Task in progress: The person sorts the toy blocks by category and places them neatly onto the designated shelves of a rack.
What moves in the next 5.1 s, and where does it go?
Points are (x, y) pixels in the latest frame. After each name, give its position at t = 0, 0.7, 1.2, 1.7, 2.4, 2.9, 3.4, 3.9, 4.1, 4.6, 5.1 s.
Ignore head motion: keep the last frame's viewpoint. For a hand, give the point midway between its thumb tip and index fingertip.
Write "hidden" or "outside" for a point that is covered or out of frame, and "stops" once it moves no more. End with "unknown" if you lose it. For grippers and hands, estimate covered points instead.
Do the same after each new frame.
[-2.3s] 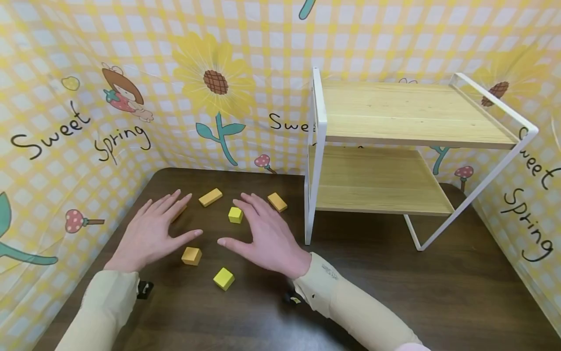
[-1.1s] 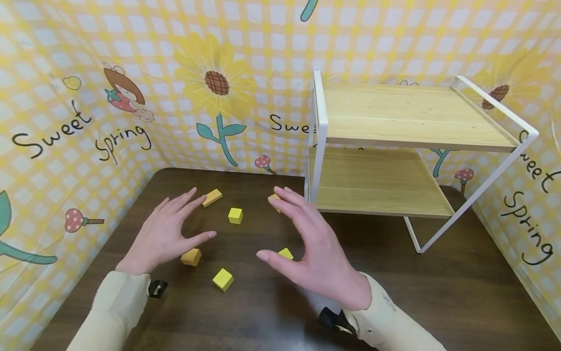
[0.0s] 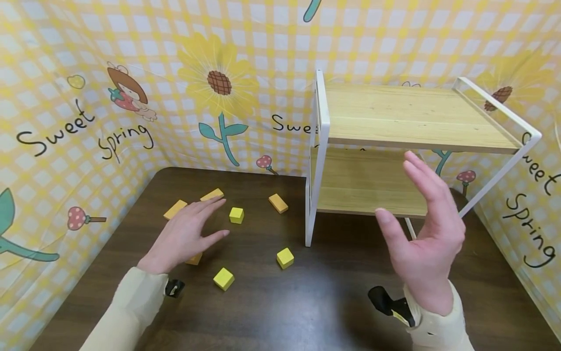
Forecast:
left hand: (218, 215) (227, 217) (230, 215) (234, 214) (240, 216) (243, 219) (244, 221) unknown
right hand: (381, 185) (490, 168) (520, 162) (485, 162) (475, 171) (475, 171) stops

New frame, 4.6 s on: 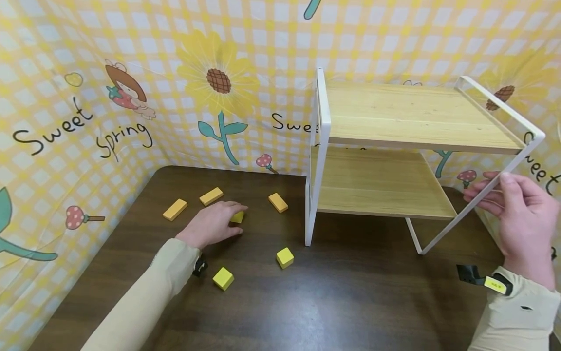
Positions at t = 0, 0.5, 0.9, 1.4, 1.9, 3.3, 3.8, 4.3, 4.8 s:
yellow cube block: (238, 216) (238, 216) (238, 216) (236, 218) (235, 220) (242, 224) (245, 224) (248, 225) (254, 226)

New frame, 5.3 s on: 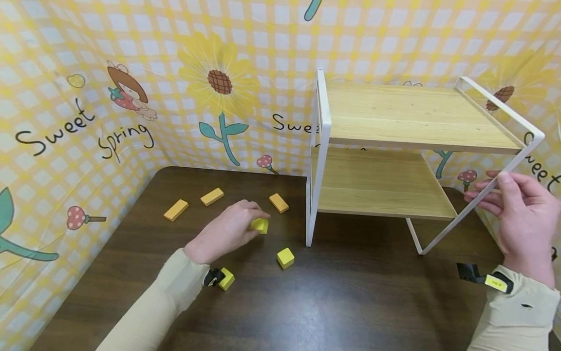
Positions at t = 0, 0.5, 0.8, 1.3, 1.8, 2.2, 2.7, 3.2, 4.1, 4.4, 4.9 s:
yellow cube block: (260, 225) (266, 226) (271, 227) (278, 228) (283, 229) (293, 226) (302, 222) (312, 218) (338, 193) (351, 174) (364, 139)
left hand: (255, 226) (260, 225) (264, 226) (271, 227) (276, 227) (287, 224) (295, 220) (305, 215) (331, 190) (343, 171) (358, 137)

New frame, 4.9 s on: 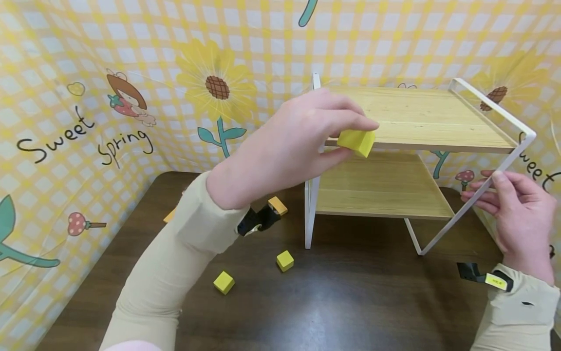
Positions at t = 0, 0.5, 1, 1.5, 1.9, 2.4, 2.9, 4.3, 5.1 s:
yellow cube block: (358, 141) (362, 118) (356, 118) (348, 120) (348, 122) (349, 122) (343, 122) stops
left hand: (352, 139) (358, 119) (352, 115) (330, 118) (328, 116) (327, 112) (357, 109) (376, 137) (348, 175)

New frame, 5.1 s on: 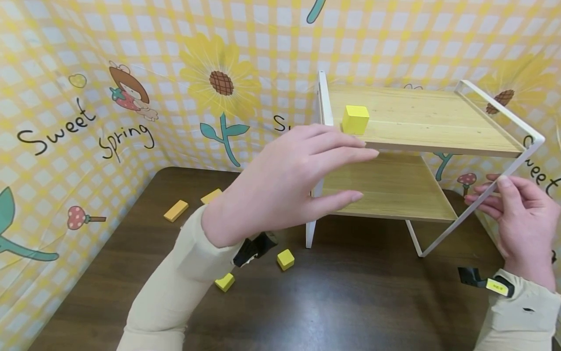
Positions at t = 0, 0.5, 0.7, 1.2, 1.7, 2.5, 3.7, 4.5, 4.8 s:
left hand: (357, 175) (331, 196) (323, 204) (308, 217) (298, 227) (288, 244) (281, 261) stops

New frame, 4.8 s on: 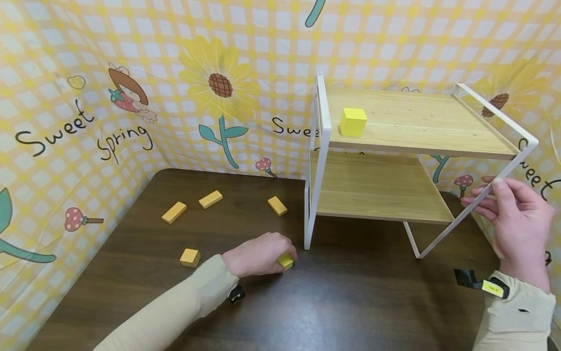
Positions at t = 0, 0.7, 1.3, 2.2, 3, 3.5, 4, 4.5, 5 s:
yellow cube block: (286, 260) (287, 260) (291, 259) (299, 257) (306, 252) (312, 245) (322, 234) (332, 223) (339, 216)
left hand: (279, 264) (280, 263) (285, 262) (292, 258) (298, 250) (305, 242) (313, 234) (322, 225) (327, 215)

